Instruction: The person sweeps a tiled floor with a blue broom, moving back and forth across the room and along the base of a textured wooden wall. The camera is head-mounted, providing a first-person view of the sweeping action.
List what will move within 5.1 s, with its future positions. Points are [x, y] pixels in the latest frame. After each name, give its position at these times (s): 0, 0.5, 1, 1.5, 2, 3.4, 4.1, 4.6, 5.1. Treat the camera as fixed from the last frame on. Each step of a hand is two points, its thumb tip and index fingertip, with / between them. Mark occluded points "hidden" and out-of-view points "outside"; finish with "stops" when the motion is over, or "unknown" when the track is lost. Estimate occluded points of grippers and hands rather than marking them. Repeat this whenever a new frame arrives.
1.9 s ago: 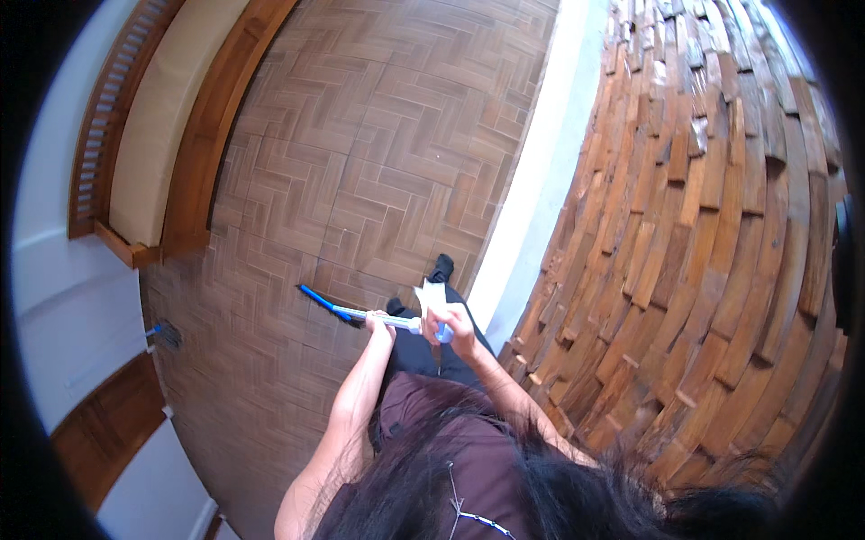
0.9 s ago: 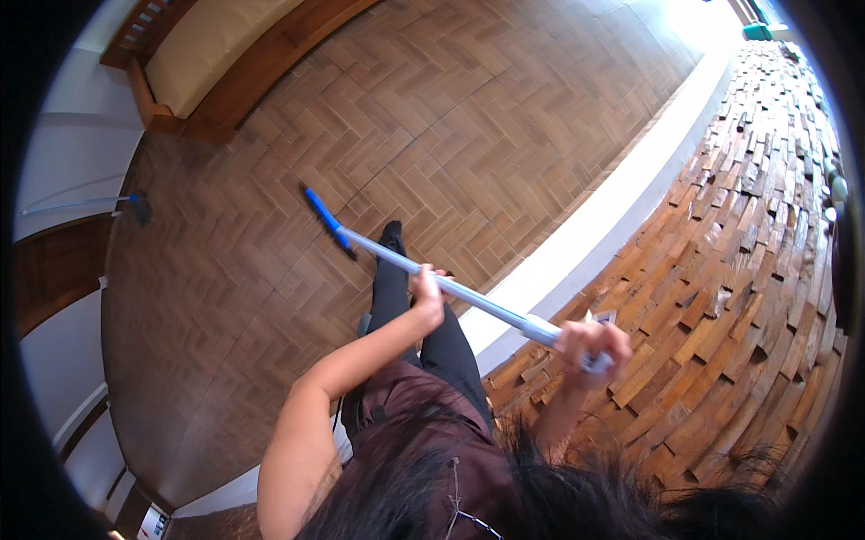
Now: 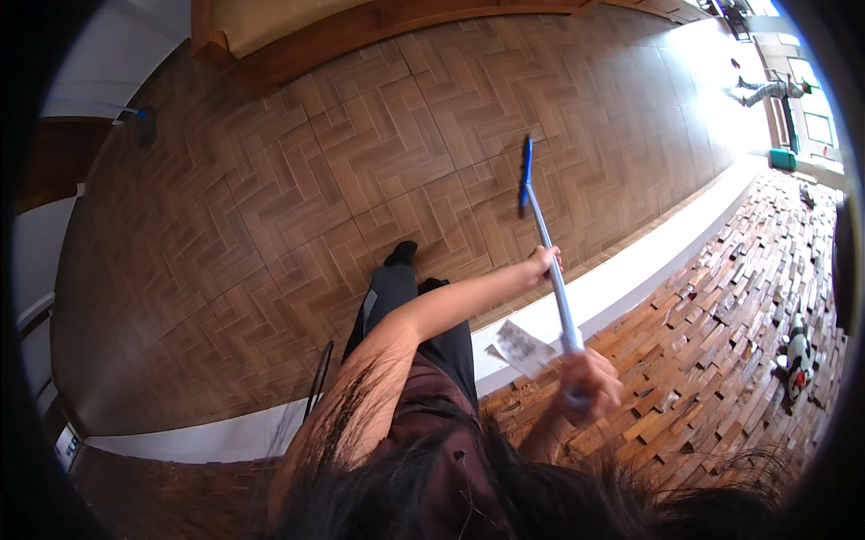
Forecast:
blue broom with black bristles and a tagged pale handle: [546, 243] [348, 234] [461, 123] [506, 64] [408, 47] outside outside [648, 43] [660, 72]
left hand: [556, 248]/[557, 255] [379, 227]/[384, 233] [474, 154]/[478, 162] [514, 99]/[521, 109] [410, 76]/[415, 84] [524, 20]/[526, 24] [575, 17]/[573, 16] [619, 69]/[618, 68] [610, 98]/[605, 96]
right hand: [602, 380]/[579, 382] [549, 274]/[518, 298] [564, 160]/[551, 189] [690, 94]/[670, 120] [502, 21]/[493, 40] outside [672, 2]/[657, 5] [659, 7]/[656, 8] [779, 53]/[753, 47]

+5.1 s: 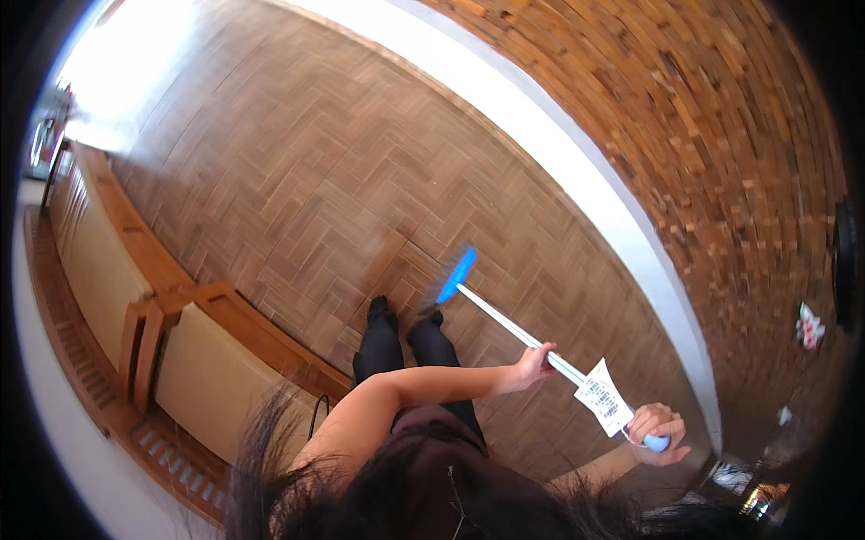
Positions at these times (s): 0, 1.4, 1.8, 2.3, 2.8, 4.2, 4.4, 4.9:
blue broom with black bristles and a tagged pale handle: [526, 337] [610, 360] [533, 319] [499, 292] [481, 309] [573, 239] [572, 213] [641, 241]
left hand: [552, 343]/[553, 347] [594, 378]/[594, 381] [520, 334]/[520, 341] [496, 311]/[493, 315] [464, 324]/[464, 326] [546, 250]/[546, 253] [547, 228]/[549, 230] [617, 267]/[616, 271]
right hand: [684, 446]/[651, 433] [681, 443]/[664, 440] [614, 409]/[596, 406] [582, 434]/[567, 424] [542, 423]/[515, 406] [640, 327]/[633, 314] [642, 305]/[637, 293] [705, 285]/[693, 279]

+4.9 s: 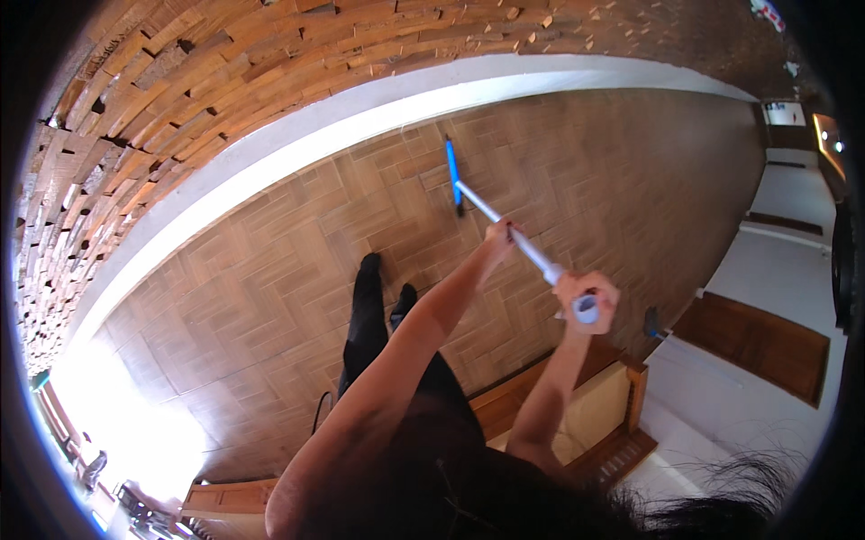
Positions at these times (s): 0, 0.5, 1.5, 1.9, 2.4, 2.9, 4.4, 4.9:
blue broom with black bristles and a tagged pale handle: [495, 217] [350, 242] [358, 221] [383, 261] [441, 249] [358, 276] [376, 438] [370, 464]
left hand: [507, 219]/[510, 222] [373, 242]/[378, 244] [383, 217]/[386, 220] [413, 255]/[424, 258] [468, 239]/[472, 241] [387, 257]/[394, 262] [407, 408]/[410, 409] [402, 439]/[405, 441]
right hand: [615, 300]/[590, 292] [505, 248]/[484, 252] [493, 234]/[479, 242] [563, 295]/[552, 303] [543, 313]/[535, 312] [496, 325]/[484, 329] [484, 538]/[476, 532] outside

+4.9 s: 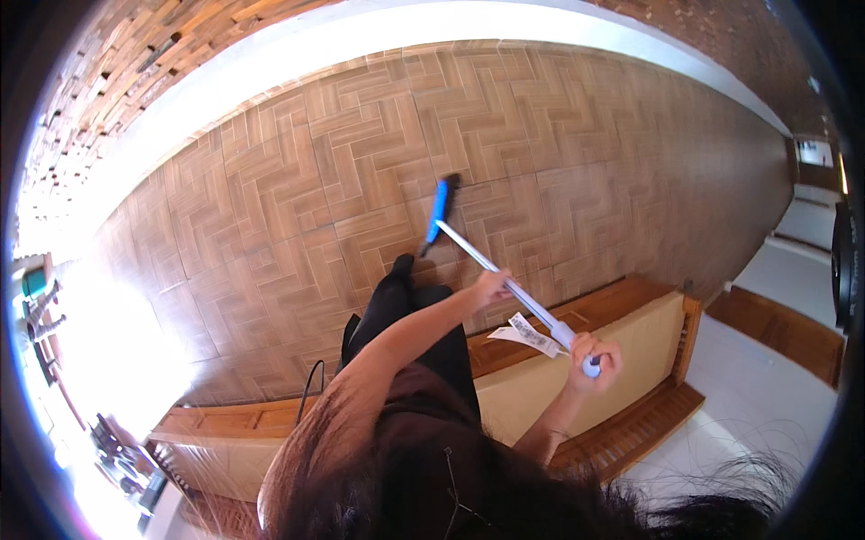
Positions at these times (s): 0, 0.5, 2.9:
blue broom with black bristles and a tagged pale handle: [487, 265] [374, 241] [245, 295]
left hand: [508, 270]/[510, 275] [384, 231]/[388, 236] [285, 294]/[285, 299]
right hand: [603, 349]/[591, 350] [514, 315]/[501, 316] [282, 416]/[280, 418]

